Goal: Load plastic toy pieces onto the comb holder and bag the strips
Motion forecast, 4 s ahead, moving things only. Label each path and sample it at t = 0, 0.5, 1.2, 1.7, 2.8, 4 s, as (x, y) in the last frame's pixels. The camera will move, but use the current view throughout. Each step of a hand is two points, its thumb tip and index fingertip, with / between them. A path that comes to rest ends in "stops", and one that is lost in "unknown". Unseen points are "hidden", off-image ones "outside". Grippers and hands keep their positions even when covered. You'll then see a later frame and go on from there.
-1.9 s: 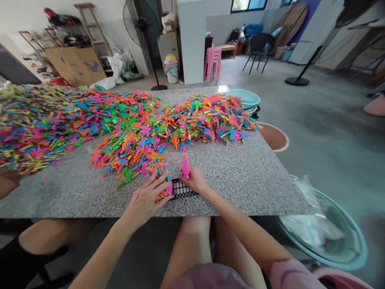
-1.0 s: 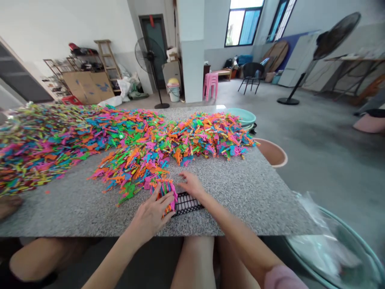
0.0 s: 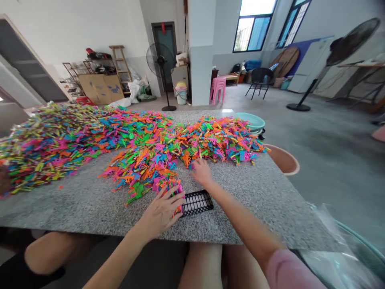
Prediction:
blue and pink toy pieces: (192, 166) (197, 180) (190, 203) (185, 204) (181, 209) (182, 208)
blue and pink toy pieces: hidden hidden hidden hidden (223, 192) (187, 187)
left hand: (182, 213)/(187, 202) (177, 220)/(184, 205) (177, 220)/(184, 207) (183, 212)/(188, 199) (182, 216)/(186, 203) (181, 216)/(182, 204)
right hand: (191, 175)/(188, 169) (204, 185)/(201, 184) (186, 215)/(186, 214) (185, 217)/(183, 211) (217, 182)/(216, 185) (182, 197)/(181, 193)

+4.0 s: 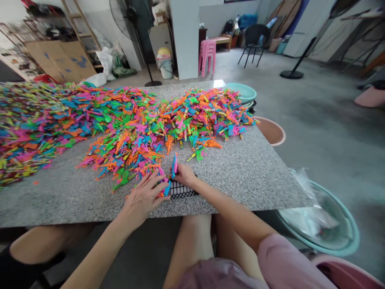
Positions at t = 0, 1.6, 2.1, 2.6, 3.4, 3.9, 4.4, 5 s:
blue and pink toy pieces: (174, 167) (162, 170) (162, 169) (159, 167) (159, 170) hidden hidden hidden
green toy pieces: (197, 154) (207, 156) (175, 183) (169, 185) (165, 190) hidden hidden hidden
blue and orange toy pieces: (201, 147) (201, 147) (201, 147) (201, 147) (202, 159) (167, 171) (162, 169) (156, 171)
orange toy pieces: (213, 144) (213, 144) (213, 144) (213, 144) (213, 144) (213, 144) (213, 144) (209, 161)
right hand: (169, 177)/(168, 174) (208, 166)/(211, 166) (170, 193)/(174, 189) (167, 195)/(167, 185) (206, 166)/(210, 163) (168, 178)/(165, 174) (167, 176)/(163, 169) (207, 158)/(202, 157)

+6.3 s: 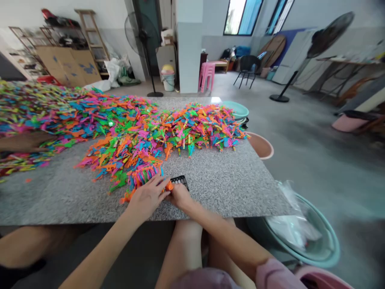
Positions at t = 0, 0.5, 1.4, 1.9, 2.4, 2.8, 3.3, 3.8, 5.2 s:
black comb holder: (173, 186) (174, 187) (172, 193) (174, 198) (172, 196) (170, 196) (171, 194) stops
orange toy pieces: (169, 186) (166, 191) (163, 194) (164, 197) (162, 198) (162, 197) hidden hidden hidden
green and blue toy pieces: (191, 149) (191, 149) (195, 156) (172, 181) (169, 180) (165, 180) (165, 178) (164, 176) hidden
green and pink toy pieces: hidden hidden hidden hidden hidden (184, 142) (186, 182) (171, 193) (169, 193)
left hand: (167, 191)/(171, 181) (164, 192)/(168, 183) (162, 200)/(168, 192) (164, 202)/(168, 194) (162, 201)/(170, 195) (162, 199)/(171, 190) (165, 198)/(168, 190) (169, 201)/(171, 189) (170, 201)/(168, 192)
right hand: (167, 196)/(166, 191) (168, 194)/(166, 191) (196, 156)/(193, 157) (172, 186)/(169, 181) unknown

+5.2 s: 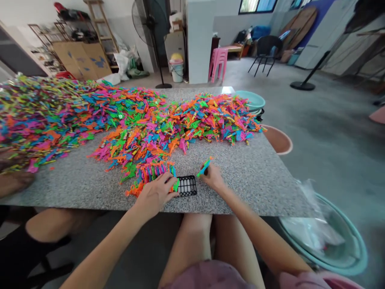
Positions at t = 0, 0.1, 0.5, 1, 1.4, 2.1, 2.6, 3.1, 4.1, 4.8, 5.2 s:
green and blue toy pieces: (204, 168) (195, 175) (180, 173) (176, 167) (177, 172) (178, 173) (178, 170) (177, 170) hidden hidden hidden
pink toy pieces: (183, 145) (183, 145) (183, 145) (183, 145) (183, 145) (190, 148) (217, 158) (189, 184) (178, 186) (179, 186) (182, 182)
green and blue toy pieces: hidden hidden hidden hidden hidden hidden hidden hidden (190, 141) (196, 145) (196, 161)
left hand: (177, 193)/(175, 185) (177, 192)/(175, 183) (176, 190)/(175, 183) (177, 190)/(180, 179) (177, 190)/(179, 182) (176, 191)/(180, 181) (177, 191)/(180, 179) (178, 191)/(183, 180) (179, 191)/(182, 184) (181, 190)/(182, 182) (181, 189)/(182, 181)
right hand: (197, 174)/(199, 171) (193, 175)/(192, 173) (182, 178)/(176, 170) (177, 176)/(176, 169) (178, 178)/(177, 173) (197, 151)/(197, 148) (221, 162)/(224, 159) (184, 193)/(185, 194) (186, 163)/(184, 158) (195, 156)/(199, 151) (196, 174)/(194, 169)

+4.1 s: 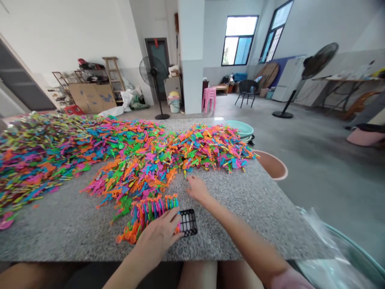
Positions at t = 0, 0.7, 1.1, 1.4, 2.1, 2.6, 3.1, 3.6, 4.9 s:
green and blue toy pieces: (189, 171) (195, 175) (196, 193) (184, 205) (182, 204) (179, 204) (180, 203) (179, 204) hidden
green, pink and orange toy pieces: hidden hidden hidden hidden hidden hidden (217, 194) hidden (180, 228)
right hand: (186, 195)/(183, 189) (194, 186)/(198, 181) (196, 208)/(194, 202) (181, 212)/(177, 207) unknown

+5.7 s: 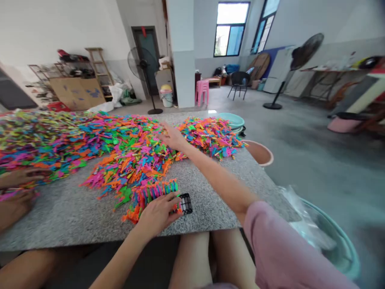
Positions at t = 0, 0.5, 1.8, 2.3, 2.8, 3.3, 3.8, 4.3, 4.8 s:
orange, pink and blue toy pieces: (221, 178) (219, 177) (180, 188) (181, 184) (181, 186) hidden hidden hidden hidden
blue and pink toy pieces: (216, 171) (216, 171) (216, 171) (215, 168) (210, 171) (190, 202) (182, 203) (182, 203) (181, 200)
green and pink toy pieces: hidden hidden hidden hidden hidden (198, 158) (198, 158) (198, 158) (199, 177)
left hand: (182, 213)/(181, 202) (181, 211)/(180, 203) (181, 211)/(182, 202) (179, 213)/(182, 201) (181, 214)/(183, 201) (182, 212)/(185, 199) (181, 211)/(185, 193) (180, 208)/(185, 200) (180, 210)/(186, 199)
right hand: (160, 136)/(162, 135) (214, 170)/(212, 165) (177, 194)/(176, 194) (212, 178)/(208, 170) (216, 173)/(213, 174) (185, 212)/(185, 212) (184, 211)/(184, 209) (193, 188)/(192, 181) (205, 186)/(203, 185)

